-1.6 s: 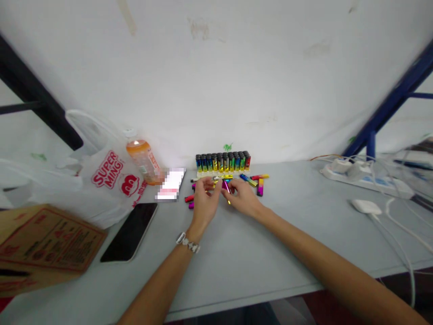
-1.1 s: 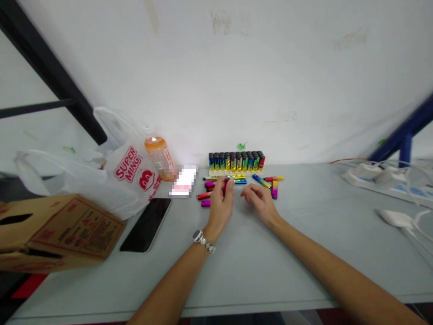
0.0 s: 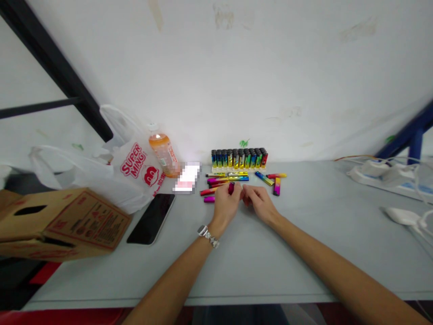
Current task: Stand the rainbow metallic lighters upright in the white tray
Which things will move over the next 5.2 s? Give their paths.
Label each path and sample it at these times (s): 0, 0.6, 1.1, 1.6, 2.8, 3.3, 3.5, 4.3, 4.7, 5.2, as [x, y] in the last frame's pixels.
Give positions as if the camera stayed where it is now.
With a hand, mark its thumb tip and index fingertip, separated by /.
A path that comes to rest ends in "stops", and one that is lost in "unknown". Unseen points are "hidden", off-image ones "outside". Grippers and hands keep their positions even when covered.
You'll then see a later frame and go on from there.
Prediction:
pink and gold metallic lighter: [231, 188] [231, 173] [231, 163] stops
blue and gold metallic lighter: [240, 179] [240, 179] [240, 179] [240, 179] [244, 177] [249, 185] [250, 186] [254, 189] stops
left hand: [239, 182]/[237, 196] [237, 182]/[243, 193] [218, 177]/[220, 175] [222, 186]/[223, 183] [232, 186]/[232, 183] [235, 185]/[240, 180] [235, 192]/[240, 191] stops
right hand: [243, 185]/[243, 203] [238, 182]/[246, 190] [231, 159]/[229, 159] [230, 160]/[229, 160] [238, 178]/[241, 180] [240, 182]/[242, 184] [243, 179]/[249, 183] [254, 179]/[250, 195] [261, 171]/[249, 194] [254, 178]/[252, 194]

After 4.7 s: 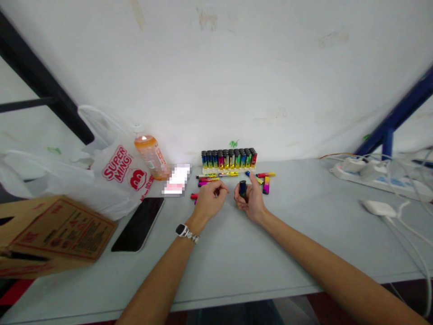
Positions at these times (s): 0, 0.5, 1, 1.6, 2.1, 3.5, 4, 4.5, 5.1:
blue and gold metallic lighter: [243, 190] [243, 190] [234, 188] [213, 167] [213, 166] [215, 162] stops
red and gold metallic lighter: hidden hidden hidden [212, 190] [218, 193] [241, 190] [242, 190] [240, 186] [243, 190]
magenta and gold metallic lighter: [209, 202] [209, 202] [209, 202] [209, 202] [210, 211] hidden hidden hidden hidden
left hand: [222, 190]/[228, 194] [223, 190]/[229, 194] [220, 188]/[224, 194] [213, 194]/[211, 190] [219, 195]/[217, 192] [230, 187]/[229, 184] [232, 189]/[231, 188] [229, 186]/[229, 190] [228, 185]/[227, 192]
right hand: [248, 171]/[238, 195] [242, 179]/[240, 195] [227, 178]/[228, 181] [213, 163]/[212, 163] [213, 160]/[212, 162] [242, 175]/[241, 198] [244, 175]/[243, 196] [231, 180]/[235, 189] [234, 184]/[237, 195]

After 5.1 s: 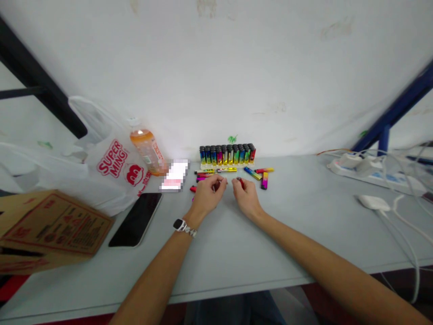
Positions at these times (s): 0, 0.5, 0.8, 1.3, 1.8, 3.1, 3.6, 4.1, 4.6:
red and gold metallic lighter: [242, 184] [229, 179] [212, 162] [205, 162] [203, 160] [208, 158] stops
pink and gold metallic lighter: [205, 175] hidden hidden hidden hidden [238, 184] [238, 186] [233, 179] [239, 182]
magenta and gold metallic lighter: hidden [211, 205] [220, 208] [219, 204] stops
left hand: [227, 180]/[226, 187] [216, 184]/[213, 177] [224, 188]/[220, 178] [218, 189]/[221, 182] [211, 190]/[216, 184] [238, 190]/[234, 182] [236, 189]/[231, 182] [232, 188]/[229, 177] [234, 189]/[232, 179]
right hand: [232, 179]/[236, 189] [224, 175]/[225, 173] [213, 158]/[212, 155] [206, 156]/[201, 156] [210, 163]/[203, 156] [238, 173]/[236, 190] [239, 172]/[232, 189] [230, 177]/[236, 187] [234, 182]/[237, 190]

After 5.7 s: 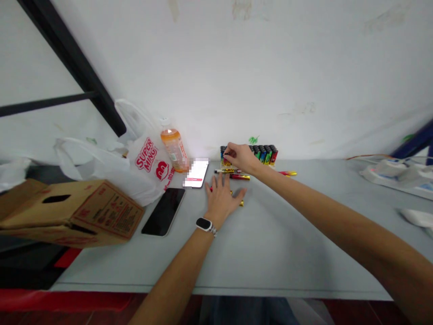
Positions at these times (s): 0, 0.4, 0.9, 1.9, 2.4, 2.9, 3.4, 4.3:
red and gold metallic lighter: [240, 177] [240, 177] [240, 177] [258, 177] [267, 181] [263, 187] [269, 182] [260, 182]
left hand: [244, 190]/[229, 175] [245, 191]/[231, 176] [246, 192]/[233, 177] [241, 186]/[238, 178] [242, 185]/[239, 178] [243, 185]/[240, 179] [244, 186]/[242, 183] [251, 215]/[247, 190]
right hand: [226, 157]/[225, 156] [223, 155]/[221, 157] [225, 158]/[219, 153] [258, 165]/[253, 180] [267, 171]/[267, 184] [259, 170]/[259, 179] [257, 175]/[264, 192] [253, 176]/[255, 181]

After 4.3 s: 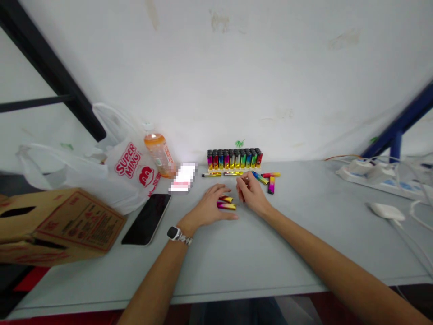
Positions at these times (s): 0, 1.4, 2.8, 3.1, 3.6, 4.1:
magenta and gold metallic lighter: [227, 206] [222, 203] [247, 181] [249, 182] [245, 181] [250, 185]
red and gold metallic lighter: [225, 199] [218, 197] [232, 190] stops
left hand: [236, 217]/[232, 193] [224, 206]/[222, 201] [235, 184]/[235, 188] stops
right hand: [237, 179]/[239, 184] [222, 190]/[219, 185] [243, 173]/[247, 189] [245, 175]/[248, 187] [245, 174]/[241, 183] [251, 170]/[250, 188]

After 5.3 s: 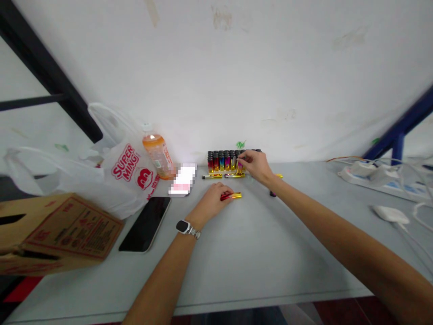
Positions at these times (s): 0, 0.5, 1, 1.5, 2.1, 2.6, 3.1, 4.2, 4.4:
red and gold metallic lighter: [231, 196] [231, 194] [235, 194] [234, 187] [253, 191] [251, 193] [255, 192] [250, 164] [248, 164]
left hand: [233, 198]/[234, 196] [228, 198]/[233, 194] [235, 197]/[230, 198] [241, 188]/[237, 186] [241, 186]/[239, 187] [237, 185]/[237, 187] [236, 185]/[235, 188] [237, 190]/[239, 194] [237, 190]/[238, 194]
right hand: [238, 160]/[238, 160] [237, 160]/[235, 161] [239, 158]/[237, 159] [241, 171]/[237, 174] [254, 177]/[252, 197] [247, 179]/[245, 189] [245, 186]/[251, 200] [249, 161]/[249, 157] [247, 161]/[247, 159]

